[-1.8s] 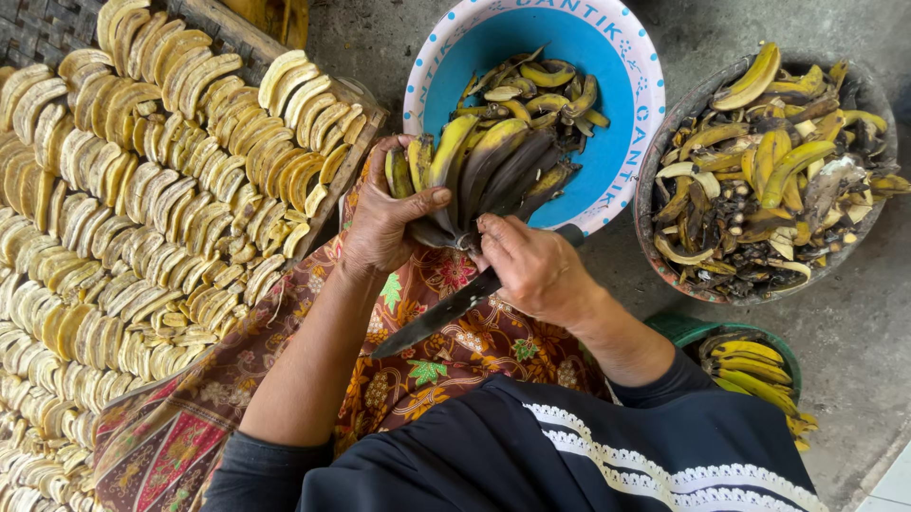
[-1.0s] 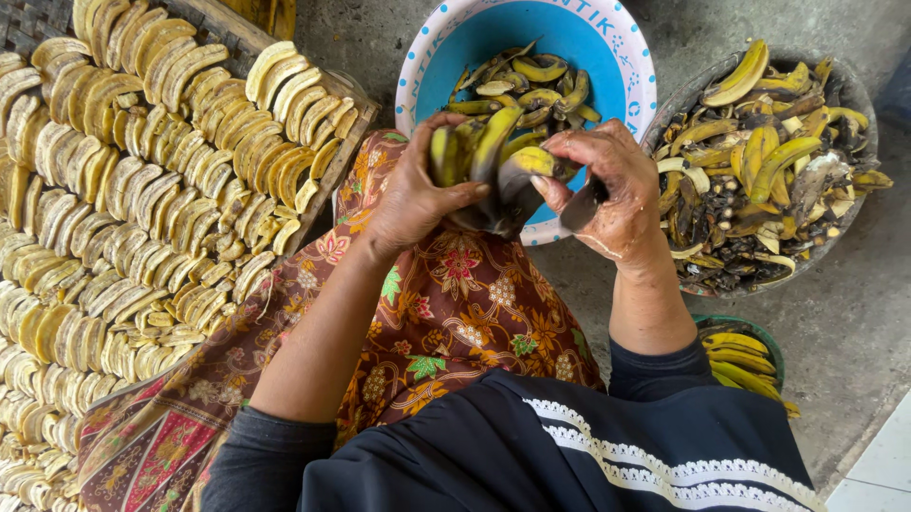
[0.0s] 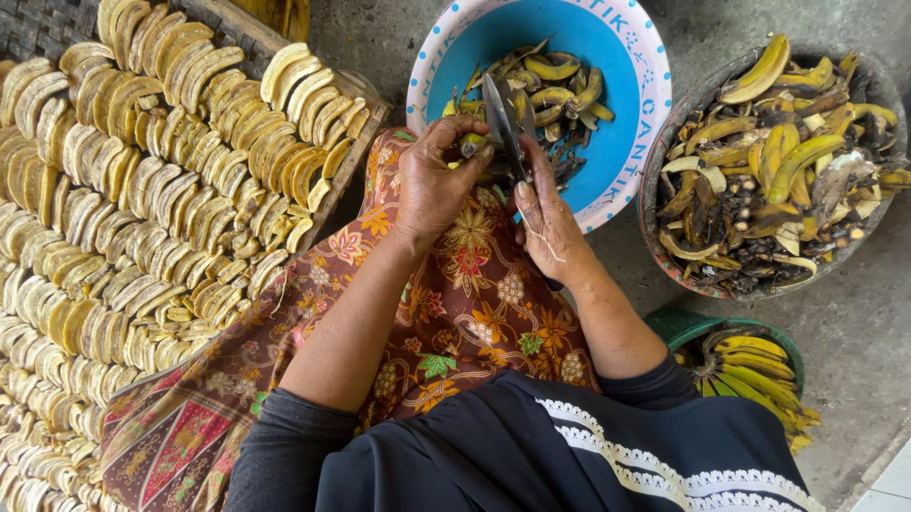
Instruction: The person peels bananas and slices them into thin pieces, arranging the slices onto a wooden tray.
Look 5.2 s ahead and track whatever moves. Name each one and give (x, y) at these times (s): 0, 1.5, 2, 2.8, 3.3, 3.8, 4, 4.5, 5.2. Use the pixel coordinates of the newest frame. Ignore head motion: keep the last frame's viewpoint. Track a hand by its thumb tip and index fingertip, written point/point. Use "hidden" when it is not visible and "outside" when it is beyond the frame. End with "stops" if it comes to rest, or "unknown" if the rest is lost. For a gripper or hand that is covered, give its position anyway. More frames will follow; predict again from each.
long black-handled knife: (511, 139) (503, 221) (446, 236) (464, 200) (503, 210) (529, 215) (545, 218) (560, 227) (525, 285)
small ripe banana: (477, 146) (478, 205) (439, 263) (465, 225) (452, 231) (470, 222) (480, 231) (473, 231) (435, 249)
left hand: (490, 152)/(482, 127) (480, 228)/(475, 178) (451, 253)/(430, 213) (463, 258)/(446, 211) (454, 250)/(443, 216) (454, 231)/(458, 187) (461, 233)/(472, 191) (484, 249)/(469, 196) (389, 212)/(431, 207)
right hand: (522, 185)/(527, 137) (523, 250)/(506, 190) (469, 277)/(470, 208) (488, 256)/(484, 209) (519, 227)/(496, 223) (494, 253)/(497, 231) (504, 239)/(511, 221) (507, 246)/(512, 230) (512, 290)/(513, 284)

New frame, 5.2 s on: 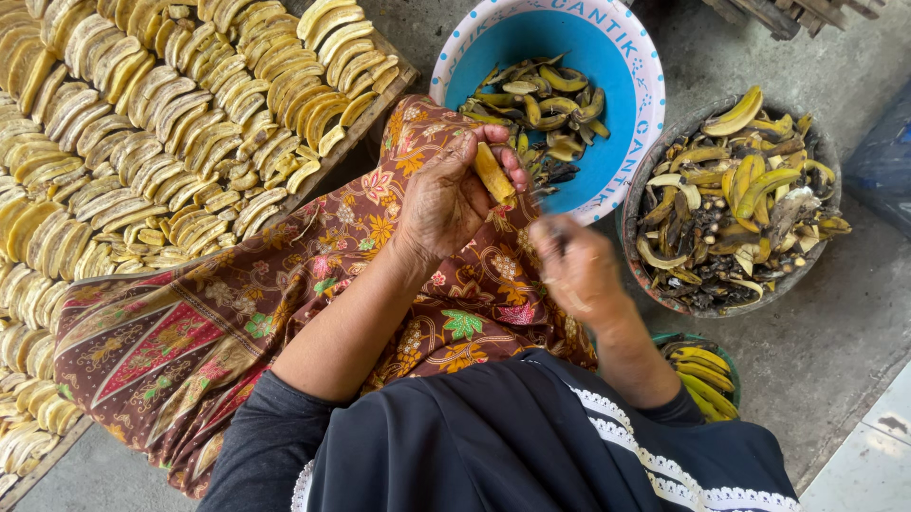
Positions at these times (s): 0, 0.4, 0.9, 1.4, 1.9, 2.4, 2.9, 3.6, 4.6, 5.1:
long black-handled knife: (551, 233) (517, 213) (505, 186) (496, 94) outside outside (245, 44) (290, 1) (497, 97) (577, 134)
small ripe banana: (492, 174) (484, 169) (485, 168) (393, 127) (251, 110) (236, 111) (251, 106) hidden hidden hidden
left hand: (463, 129)/(500, 133) (454, 127)/(486, 133) (450, 134)/(497, 127) (414, 132)/(412, 100) (265, 113)/(249, 89) (230, 102)/(234, 85) (259, 116)/(239, 98) (259, 116)/(258, 110) (257, 142)/(248, 124) (295, 198)/(283, 179)
right hand: (540, 234)/(537, 233) (511, 228)/(514, 222) (502, 212)/(499, 205) (452, 131)/(455, 117) (300, 60)/(303, 56) outside (244, 90)/(244, 88) outside (493, 12)/(503, 16) (563, 142)/(564, 132)

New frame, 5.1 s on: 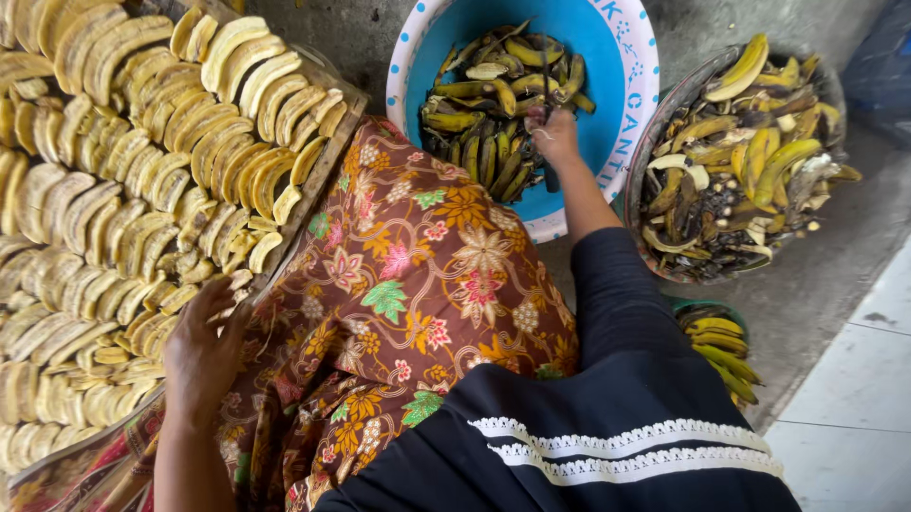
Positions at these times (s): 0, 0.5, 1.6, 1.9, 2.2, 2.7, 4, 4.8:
long black-handled knife: (548, 111) hidden (562, 318) (528, 339) (501, 358) (515, 307) (559, 332) (625, 292)
brown-spotted banana: (572, 78) (564, 69) (512, 338) (480, 372) (482, 404) (491, 445) (453, 427) (466, 380)
left hand: (244, 310)/(221, 286) (175, 385)/(154, 374) (517, 337)/(501, 282) (511, 360)/(484, 310) (499, 380)/(485, 336) (457, 390)/(466, 378) (475, 403)/(461, 329) (478, 385)/(465, 317)
right hand: (533, 123)/(532, 110) (524, 119)/(527, 96) (574, 340)/(565, 274) (535, 357)/(519, 296) (519, 385)/(518, 339) (543, 347)/(519, 332) (492, 392)/(485, 355) (539, 347)/(534, 326)

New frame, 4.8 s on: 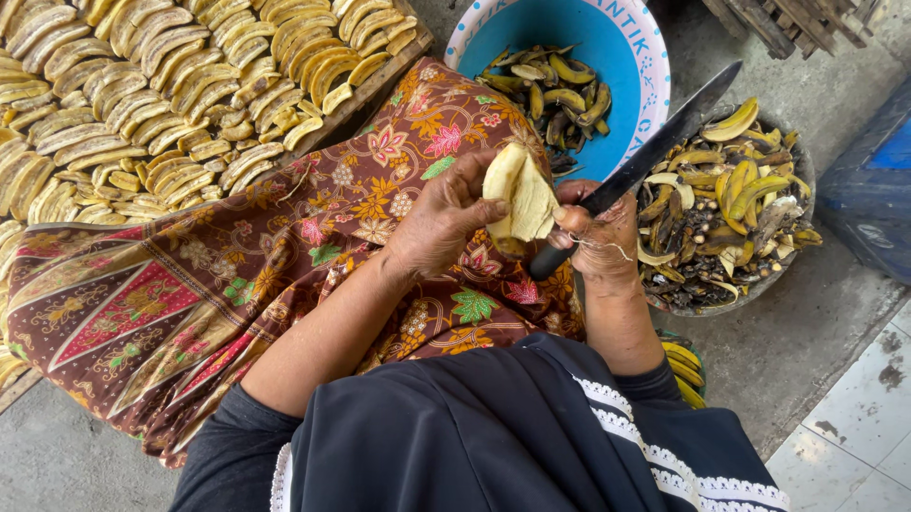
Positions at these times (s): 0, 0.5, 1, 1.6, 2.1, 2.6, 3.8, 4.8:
long black-handled knife: (633, 168) (635, 167) (637, 173) (729, 220) (674, 171) (608, 187) (621, 178) (684, 209)
brown-spotted banana: (504, 192) (496, 196) (486, 186) (431, 144) (493, 210) (482, 207) stops
banana peel: (531, 203) (532, 205) (535, 193) (592, 229) (564, 186) (544, 169) (533, 168) (565, 183)
short peeled banana piece: hidden hidden hidden (572, 202) (516, 192) (512, 181) (511, 192) (523, 204)
left hand: (509, 209)/(511, 160) (507, 209)/(510, 168) (498, 201)/(504, 152) (450, 137)/(444, 112) (520, 218)/(530, 179) (514, 206)/(518, 180) (513, 208)/(511, 165) (512, 203)/(518, 174)
right hand: (557, 210)/(555, 201) (569, 208)/(570, 195) (582, 208)/(581, 201) (629, 239)/(638, 218) (604, 202)/(594, 192) (535, 220)/(552, 198) (544, 205)/(550, 190) (589, 213)/(598, 200)

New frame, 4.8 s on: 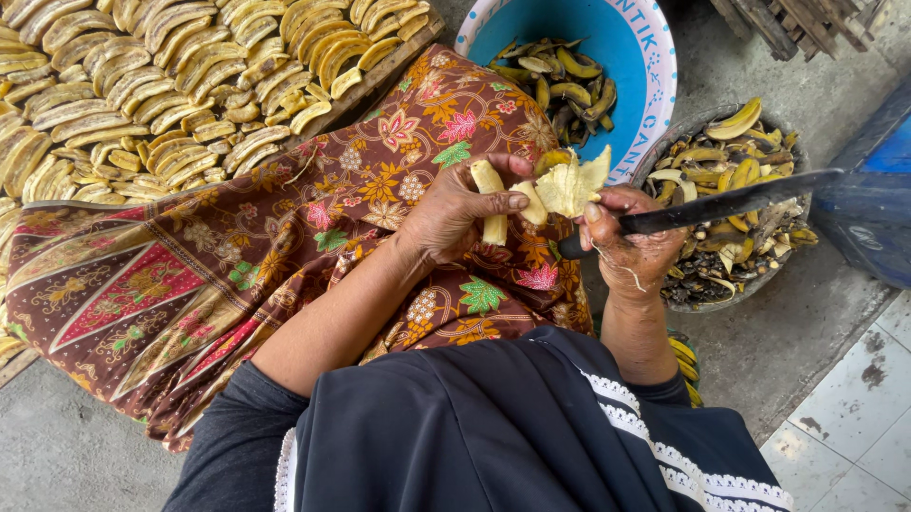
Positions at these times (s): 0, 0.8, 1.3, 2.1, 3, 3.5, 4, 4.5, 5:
long black-handled knife: (690, 213) (667, 228) (532, 214) (511, 178) (311, 38) outside outside outside outside
brown-spotted banana: (491, 199) (466, 183) (461, 185) (460, 185) (295, 103) (235, 62) (243, 59) (250, 65) (266, 65)
short peeled banana piece: (530, 202) (514, 186) (509, 189) (500, 187) (320, 91) (269, 55) (277, 55) (276, 35) outside
left hand: (519, 200)/(526, 171) (497, 191)/(504, 143) (495, 196)/(505, 143) (490, 186)/(496, 134) (320, 92)/(307, 57) (246, 35)/(237, 23) (248, 34)/(242, 26) (239, 36)/(241, 24) (259, 37)/(264, 38)
right hand: (595, 214)/(604, 201) (566, 207)/(567, 201) (525, 227)/(528, 227) (500, 211)/(499, 217) (328, 82)/(319, 61) outside outside (261, 34)/(260, 17) outside

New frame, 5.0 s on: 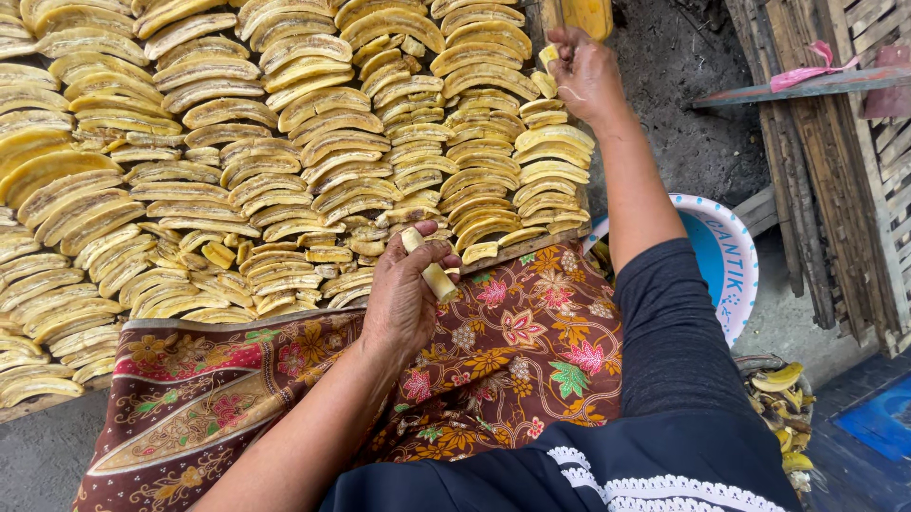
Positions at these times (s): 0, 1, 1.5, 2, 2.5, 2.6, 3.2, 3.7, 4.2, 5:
long black-handled knife: (559, 21) (463, 240) (443, 305) (419, 269) (424, 259) (429, 252) (466, 209) (620, 49) (588, 52) (516, 79)
brown-spotted banana: (428, 263) (421, 266) (391, 295) (394, 294) (410, 299) (411, 288) (450, 287) (441, 288) (440, 279) (478, 125)
short peeled banana piece: (549, 55) (545, 79) (545, 79) (545, 79) (545, 79) (545, 79) (545, 79) (545, 79) hidden hidden
long banana slice: hidden hidden hidden hidden hidden hidden hidden (569, 21) (557, 32) (534, 25)
left hand: (440, 244)/(433, 225) (402, 234)/(413, 219) (363, 257)/(377, 259) (337, 244)/(370, 236) (338, 245)/(393, 240) (362, 249)/(392, 232) (456, 283)/(457, 259) (439, 274)/(437, 262) (433, 267)/(434, 253) (405, 266)/(424, 237)
right hand: (551, 64)/(551, 43) (490, 305)/(484, 255) (450, 333)/(451, 316) (442, 309)/(446, 297) (448, 295)/(439, 270) (450, 289)/(444, 267) (440, 261)/(441, 244) (595, 25)/(602, 20) (567, 39)/(572, 38) (484, 95)/(490, 100)

